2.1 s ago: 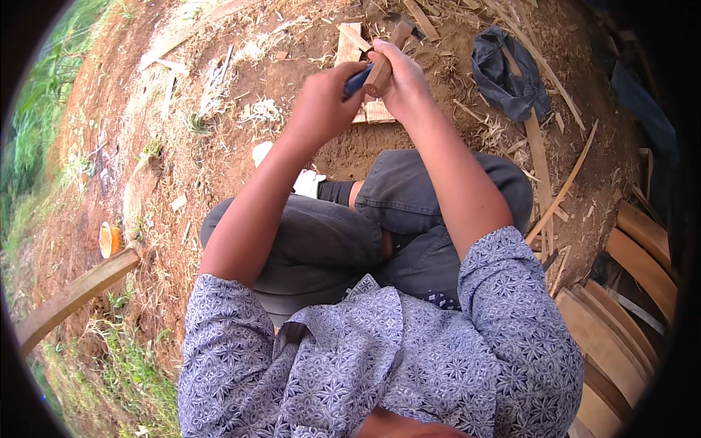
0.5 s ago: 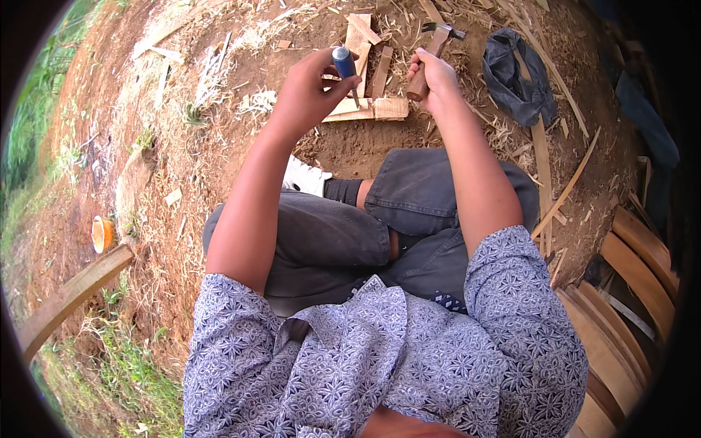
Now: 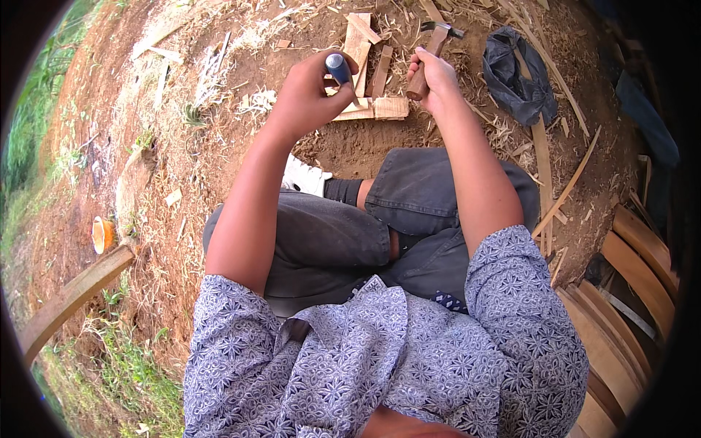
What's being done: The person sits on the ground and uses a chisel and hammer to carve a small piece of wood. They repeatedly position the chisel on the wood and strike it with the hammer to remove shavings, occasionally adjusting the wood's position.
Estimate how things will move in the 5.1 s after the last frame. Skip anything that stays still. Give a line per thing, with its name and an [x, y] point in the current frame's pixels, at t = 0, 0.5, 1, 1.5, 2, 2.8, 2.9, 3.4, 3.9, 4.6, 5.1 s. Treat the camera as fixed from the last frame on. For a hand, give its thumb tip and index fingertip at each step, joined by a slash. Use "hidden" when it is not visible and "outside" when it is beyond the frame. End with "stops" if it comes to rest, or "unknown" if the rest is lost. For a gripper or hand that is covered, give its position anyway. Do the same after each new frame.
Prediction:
blue-handled chisel: [343, 74] [346, 75] [346, 72] [369, 67] [376, 66] [376, 65] [374, 67] [374, 66] [346, 65] [315, 75] [304, 75]
claw hammer with wooden handle: [430, 57] [430, 56] [439, 51] [485, 125] [422, 138] [423, 122] [429, 126] [456, 94] [423, 89] [406, 100] [401, 103]
left hand: [346, 85]/[353, 70] [351, 87]/[357, 73] [356, 88]/[358, 73] [374, 83]/[374, 68] [383, 83]/[384, 67] [382, 86]/[383, 68] [380, 86]/[380, 69] [377, 84]/[379, 68] [355, 73]/[357, 60] [316, 60]/[311, 59] [300, 50]/[298, 51]
right hand: [418, 47]/[415, 53] [420, 45]/[415, 53] [435, 42]/[429, 44] [463, 118]/[468, 105] [413, 123]/[413, 110] [414, 119]/[420, 92] [416, 116]/[419, 101] [433, 101]/[425, 58] [397, 79]/[398, 76] [390, 101]/[401, 110] [394, 113]/[404, 118]

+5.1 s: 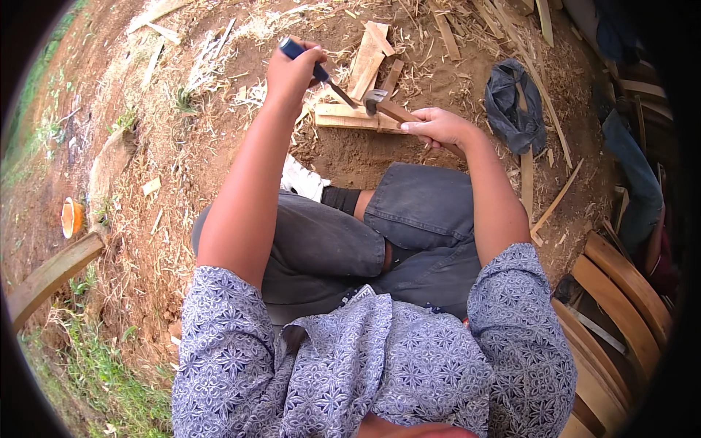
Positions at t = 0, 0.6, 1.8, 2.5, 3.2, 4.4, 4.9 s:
blue-handled chisel: [320, 73] [349, 70] [355, 71] [355, 71] [354, 71] [364, 76] [346, 72]
claw hammer with wooden handle: [407, 118] [408, 119] [405, 118] [405, 119] [404, 118] [487, 108] [476, 101]
left hand: [321, 47]/[318, 48] [365, 75]/[359, 69] [372, 80]/[365, 76] [371, 79]/[365, 76] [370, 80]/[364, 76] [376, 89]/[366, 80] [364, 77]/[355, 69]
right hand: [401, 127]/[407, 133] [400, 127]/[404, 130] [396, 127]/[401, 131] [396, 127]/[398, 129] [396, 126]/[399, 125] [479, 88]/[451, 84] [463, 71]/[446, 77]

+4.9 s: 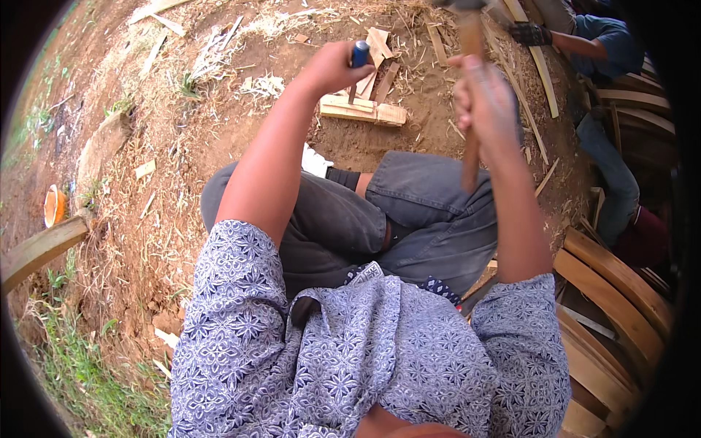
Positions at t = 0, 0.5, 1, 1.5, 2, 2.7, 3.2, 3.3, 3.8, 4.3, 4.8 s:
blue-handled chisel: [357, 66] [333, 64] [343, 53] [353, 57] [353, 58] [354, 58] [354, 58] [353, 58] [353, 58] [352, 52] [361, 53]
claw hammer with wooden handle: [472, 85] [394, 132] [392, 134] [392, 135] [392, 135] [393, 134] [392, 134] [392, 134] [392, 134] [400, 141] [534, 138]
left hand: [373, 71]/[364, 64] [341, 48]/[336, 49] [358, 53]/[349, 47] [367, 62]/[357, 56] unknown
right hand: [463, 61]/[448, 68] [381, 121]/[382, 129] [379, 122]/[380, 126] [378, 122]/[380, 128] [378, 122]/[381, 125] [378, 123]/[380, 126] [378, 122]/[381, 124] [378, 123]/[381, 124] [378, 123]/[378, 127] [393, 139]/[386, 145] [524, 146]/[507, 123]

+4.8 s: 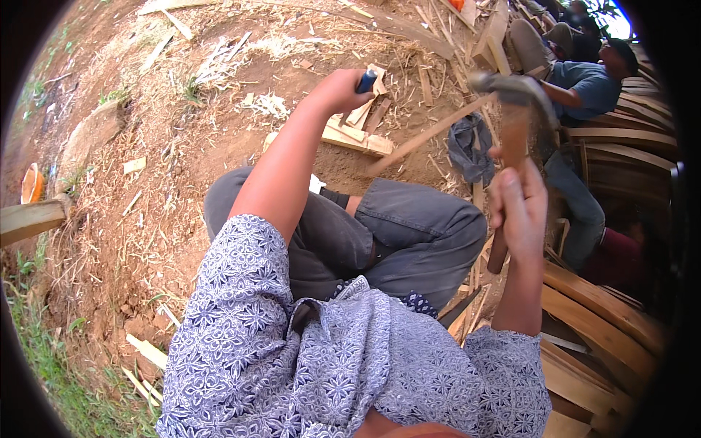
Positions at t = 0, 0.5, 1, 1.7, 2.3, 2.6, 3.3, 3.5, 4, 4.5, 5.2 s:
blue-handled chisel: [364, 85] [367, 85] [363, 86] [361, 91] [342, 81] [326, 80] [350, 74] [353, 77] [352, 78] [360, 82] [358, 83]
claw hammer with wooden handle: [510, 164] [469, 110] [487, 98] [447, 107] [402, 146] [377, 168] [376, 168] [377, 169] [377, 168] [457, 99] [457, 96]
left hand: [372, 98]/[364, 90] [373, 98]/[365, 90] [371, 98]/[363, 91] [373, 100]/[364, 93] [356, 84]/[341, 73] [336, 74]/[316, 69] [361, 79]/[347, 71] [364, 84]/[351, 75] [364, 88]/[352, 78] [369, 91]/[360, 82] [364, 90]/[356, 83]
right hand: [503, 170]/[490, 153] [459, 94]/[451, 87] [474, 83]/[462, 73] [440, 94]/[434, 89] [396, 127]/[390, 132] [366, 154]/[365, 161] [366, 154]/[364, 159] [366, 154]/[365, 160] [366, 154]/[364, 160] [446, 86]/[439, 80] [447, 81]/[437, 77]

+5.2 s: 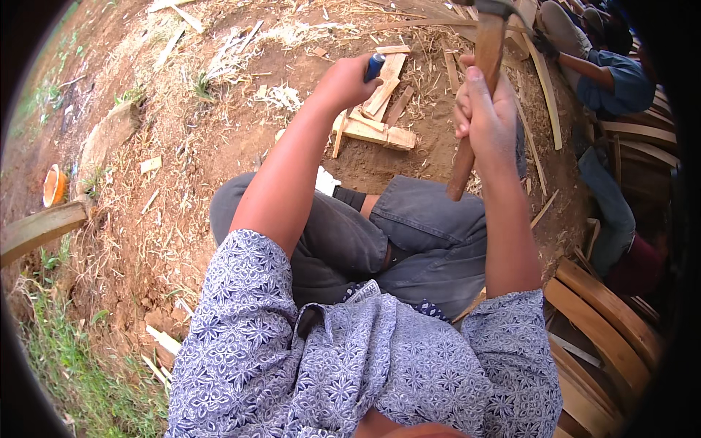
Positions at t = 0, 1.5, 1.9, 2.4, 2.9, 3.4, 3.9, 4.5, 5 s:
blue-handled chisel: [371, 71] [367, 86] [355, 118] [354, 85] [313, 124] [356, 128] [386, 142] [522, 213] [495, 293]
claw hammer with wooden handle: [480, 90] [395, 154] [390, 152] [409, 144] [499, 180] hidden hidden hidden hidden
thin wooden stick: hidden hidden hidden hidden [269, 80] [330, 79] [376, 104] [329, 100] [317, 158]
left hand: [378, 80]/[369, 72] [356, 91]/[368, 81] [346, 123]/[356, 117] [348, 90]/[347, 85] [335, 89]/[335, 74] [361, 88]/[361, 97] [397, 126]/[395, 124] [342, 116]/[346, 102] [319, 172]/[306, 157]
right hand: [466, 71]/[456, 66] [379, 137]/[381, 142] [375, 136]/[377, 148] [405, 124]/[402, 135] [506, 159]/[493, 165] [491, 243]/[494, 237] [433, 130]/[419, 128] [524, 226]/[523, 218] [482, 312]/[517, 260]

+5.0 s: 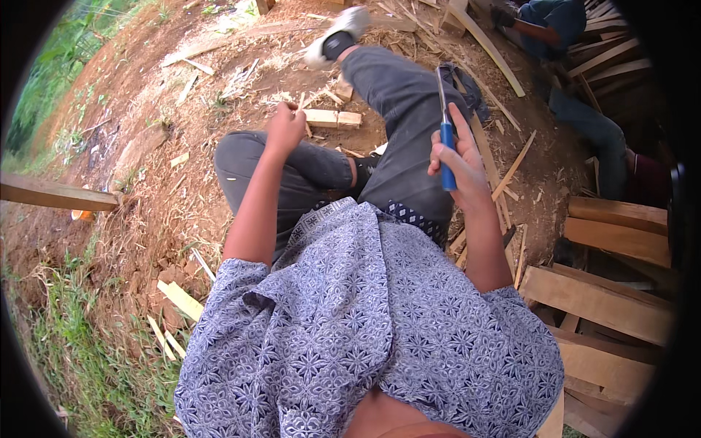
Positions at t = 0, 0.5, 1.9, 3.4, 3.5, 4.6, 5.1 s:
blue-handled chisel: [446, 134] [375, 137] [369, 138] [357, 133] [358, 133] [365, 123] [354, 136]
thin wooden stick: [301, 104] [304, 119] stops
left hand: [302, 110]/[294, 108] [324, 129]/[318, 125] [323, 121]/[317, 128] [327, 133]/[325, 135] [328, 133]/[326, 135] [334, 125]/[326, 135] [334, 120]/[327, 132]
right hand: [437, 144]/[452, 107] [363, 128]/[363, 115] [347, 123]/[336, 117] [343, 126]/[348, 135] [343, 127]/[348, 135] [347, 119]/[354, 129] [341, 121]/[344, 127]

